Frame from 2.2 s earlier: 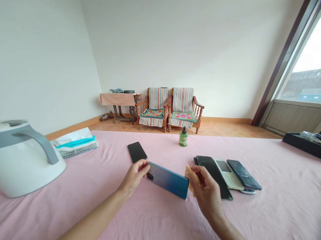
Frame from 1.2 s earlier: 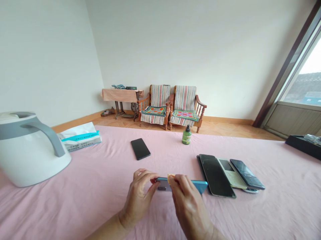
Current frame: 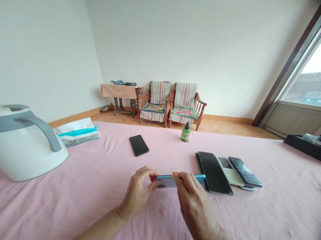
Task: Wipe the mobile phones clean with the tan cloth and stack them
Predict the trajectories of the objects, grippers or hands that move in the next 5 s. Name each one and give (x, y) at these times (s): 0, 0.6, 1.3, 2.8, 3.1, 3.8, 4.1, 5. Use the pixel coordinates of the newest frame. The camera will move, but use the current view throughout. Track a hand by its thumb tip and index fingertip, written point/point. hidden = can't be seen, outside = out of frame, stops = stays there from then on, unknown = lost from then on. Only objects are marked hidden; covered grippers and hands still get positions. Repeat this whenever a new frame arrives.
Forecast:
iridescent blue smartphone: (180, 181) (175, 179) (171, 176) (171, 172) (179, 177) (177, 176) (176, 175) (173, 173)
tan cloth: (175, 174) (198, 175) (195, 191) (199, 187) (196, 187) (195, 183) (186, 185) (198, 186)
left hand: (160, 179)/(159, 180) (156, 177)/(155, 178) (153, 174)/(154, 171) (154, 169)/(154, 161) (169, 178)/(176, 169) (172, 185)/(177, 184) (173, 187)/(178, 186) (166, 178)/(168, 176)
right hand: (180, 187)/(171, 174) (201, 178)/(194, 170) (196, 180)/(194, 190) (193, 184)/(190, 185) (194, 187)/(189, 185) (198, 184)/(193, 179) (191, 193)/(186, 184) (201, 186)/(195, 181)

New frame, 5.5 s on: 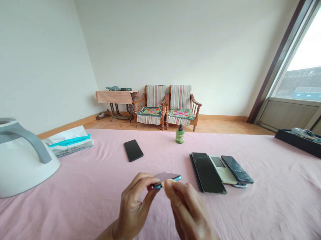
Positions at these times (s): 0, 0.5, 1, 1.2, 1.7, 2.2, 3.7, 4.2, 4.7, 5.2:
iridescent blue smartphone: (165, 179) (166, 179) (157, 169) (154, 165) (163, 178) (164, 182) (163, 181) (171, 191) stops
tan cloth: (166, 185) (169, 184) (185, 184) (184, 185) (185, 186) (186, 191) (187, 189) (177, 191) (170, 184) (167, 185)
left hand: (157, 187)/(160, 185) (158, 187)/(161, 184) (148, 173)/(146, 171) (141, 167)/(140, 167) (150, 178)/(147, 166) (150, 180)/(150, 177) (159, 201)/(156, 176) (164, 218)/(172, 196) (168, 194)/(164, 196) (169, 194)/(163, 196)
right hand: (177, 199)/(170, 183) (180, 199)/(172, 183) (188, 181)/(181, 175) (187, 182)/(180, 177) (187, 180)/(181, 177) (183, 180)/(180, 188) (186, 178)/(183, 184) (181, 191)/(177, 196) (172, 184)/(169, 191) (171, 191)/(163, 192)

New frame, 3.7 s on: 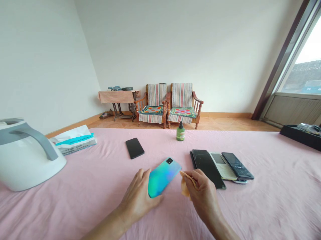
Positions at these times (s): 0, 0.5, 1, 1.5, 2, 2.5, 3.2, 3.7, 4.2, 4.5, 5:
iridescent blue smartphone: (163, 177) (170, 186) (171, 188) (169, 188) (170, 189) (170, 188) (171, 189) (171, 189) (172, 190) (173, 189) (173, 188)
tan cloth: (186, 184) (176, 186) (169, 180) (166, 181) (165, 175) (167, 181) (173, 177) (169, 183) (166, 174) (167, 210) (166, 209)
left hand: (159, 195)/(155, 172) (163, 211)/(171, 190) (167, 189)/(163, 191) (168, 189)/(162, 191) (168, 191)/(163, 192) (168, 191)/(163, 192) (165, 216)/(166, 186) (166, 222)/(167, 180) (165, 220)/(164, 178) (166, 220)/(167, 179) (166, 220)/(167, 179)
right hand: (184, 173)/(181, 179) (179, 186)/(175, 191) (171, 180)/(168, 186) (170, 186)/(163, 187) (171, 175)/(164, 176) (173, 183)/(164, 183) (179, 181)/(171, 183) (176, 184)/(167, 186) (171, 176)/(163, 179) (175, 215)/(166, 226) (177, 215)/(166, 224)

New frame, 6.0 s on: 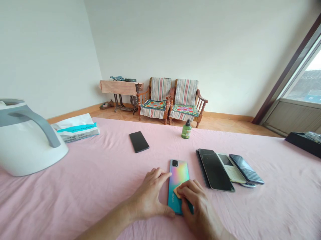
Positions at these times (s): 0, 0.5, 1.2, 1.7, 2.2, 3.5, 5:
iridescent blue smartphone: (180, 185) (180, 188) (181, 187) (182, 186) (181, 185) (175, 171) (198, 171)
tan cloth: (178, 191) (172, 164) (184, 174) (186, 195) (195, 196) (186, 162) (228, 204)
left hand: (177, 217)/(174, 176) (176, 214)/(171, 174) (177, 218)/(174, 176) (182, 224)/(183, 187) (181, 214)/(180, 186) (168, 175)/(165, 181) (192, 176)/(183, 180)
right hand: (185, 194)/(177, 196) (177, 166)/(169, 168) (189, 177)/(180, 177) (192, 199)/(184, 200) (192, 187)/(189, 190) (190, 161)/(184, 160) (233, 204)/(225, 200)

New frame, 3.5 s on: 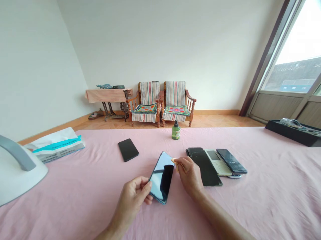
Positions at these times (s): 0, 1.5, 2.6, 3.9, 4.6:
iridescent blue smartphone: (161, 177) (182, 172) (204, 165) stops
tan cloth: (176, 164) (214, 202) (219, 200) (178, 197) (180, 197)
black smartphone: (128, 150) (128, 150) (128, 150) (130, 146) (143, 161)
left hand: (156, 182)/(154, 188) (178, 178)/(172, 184) (193, 179)/(185, 163) (138, 152)/(125, 144) (138, 169)/(140, 167)
right hand: (179, 163)/(173, 162) (218, 201)/(212, 197) (223, 198)/(216, 193) (182, 196)/(175, 198) (184, 196)/(177, 197)

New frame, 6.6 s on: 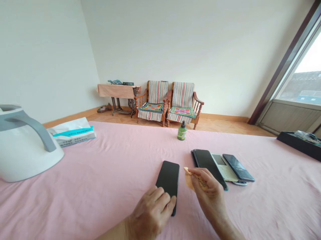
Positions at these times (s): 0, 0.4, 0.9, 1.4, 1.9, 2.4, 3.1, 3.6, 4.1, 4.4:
tan cloth: (189, 179) (183, 181) (171, 210) (168, 203) (169, 181) (172, 166) (166, 165) (171, 166) (176, 168) (178, 191)
black smartphone: (167, 185) (169, 188) (168, 189) (167, 187) (172, 190) stops
left hand: (172, 204)/(177, 199) (169, 210)/(165, 172) (164, 223)/(167, 181) (158, 220)/(165, 196) (165, 231)/(167, 202) (166, 230)/(168, 202) (167, 229)/(168, 202) (166, 227)/(168, 203) stops
right hand: (194, 175)/(189, 173) (187, 181)/(181, 179) (179, 213)/(170, 220) (177, 202)/(168, 209) (175, 186)/(167, 190) (176, 169)/(169, 171) (170, 167)/(164, 169) (178, 163)/(173, 167) (182, 172)/(173, 173) (185, 192)/(175, 194)

